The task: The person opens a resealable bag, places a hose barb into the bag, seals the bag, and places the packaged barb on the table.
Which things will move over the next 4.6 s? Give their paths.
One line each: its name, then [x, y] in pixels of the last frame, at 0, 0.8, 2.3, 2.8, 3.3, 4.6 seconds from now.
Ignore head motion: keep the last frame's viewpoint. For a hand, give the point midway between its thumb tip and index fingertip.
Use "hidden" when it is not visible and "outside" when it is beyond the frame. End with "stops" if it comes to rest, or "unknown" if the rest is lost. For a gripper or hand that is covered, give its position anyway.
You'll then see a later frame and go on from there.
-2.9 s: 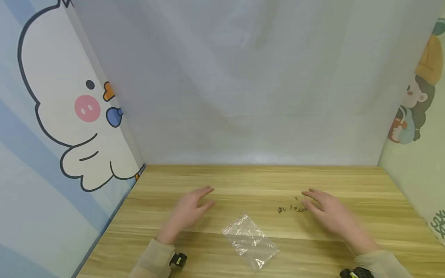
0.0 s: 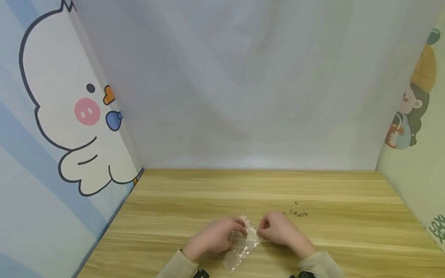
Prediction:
clear resealable plastic bag: [241, 242] [241, 231] stops
left hand: [234, 234] [233, 233] [247, 219] [249, 221] stops

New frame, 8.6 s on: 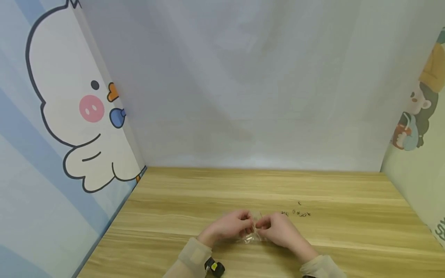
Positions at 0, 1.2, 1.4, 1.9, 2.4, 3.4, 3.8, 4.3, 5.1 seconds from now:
right hand: [252, 225] [253, 225] [250, 226] [249, 227] [250, 226] [253, 225] [257, 222] [283, 207] [279, 210]

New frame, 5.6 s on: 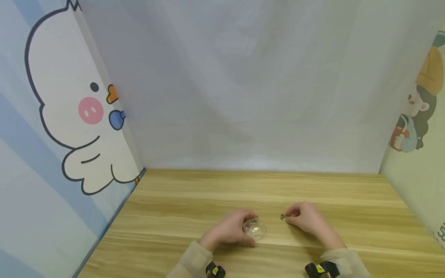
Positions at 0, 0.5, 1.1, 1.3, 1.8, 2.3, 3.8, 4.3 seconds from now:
small dark metal hose barb: [286, 217] [286, 218] [287, 218] [287, 218] [287, 218] [284, 218] [257, 227] [257, 232]
right hand: [280, 213] [280, 214] [281, 214] [281, 214] [281, 215] [277, 215] [252, 224] [253, 224]

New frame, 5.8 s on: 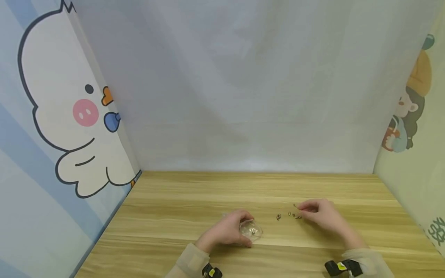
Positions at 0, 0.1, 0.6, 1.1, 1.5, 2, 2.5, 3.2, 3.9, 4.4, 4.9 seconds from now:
small dark metal hose barb: [304, 217] [304, 217] [303, 216] [303, 217] [303, 217] [304, 218] [304, 216] [284, 217] [261, 226] [253, 226] [252, 227]
right hand: [290, 208] [295, 207] [295, 211] [295, 212] [296, 213] [297, 212] [296, 211] [278, 214] [256, 223] [249, 223] [248, 223]

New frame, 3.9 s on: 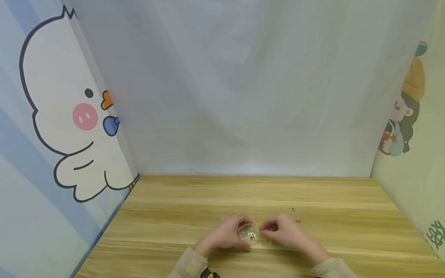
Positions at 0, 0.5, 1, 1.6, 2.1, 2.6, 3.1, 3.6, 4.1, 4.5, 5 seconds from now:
small dark metal hose barb: [260, 230] [252, 230] [251, 231] [253, 237] stops
right hand: [255, 227] [248, 227] [247, 227] [248, 227] [252, 226] [267, 216] [283, 210] [291, 214] [291, 216] stops

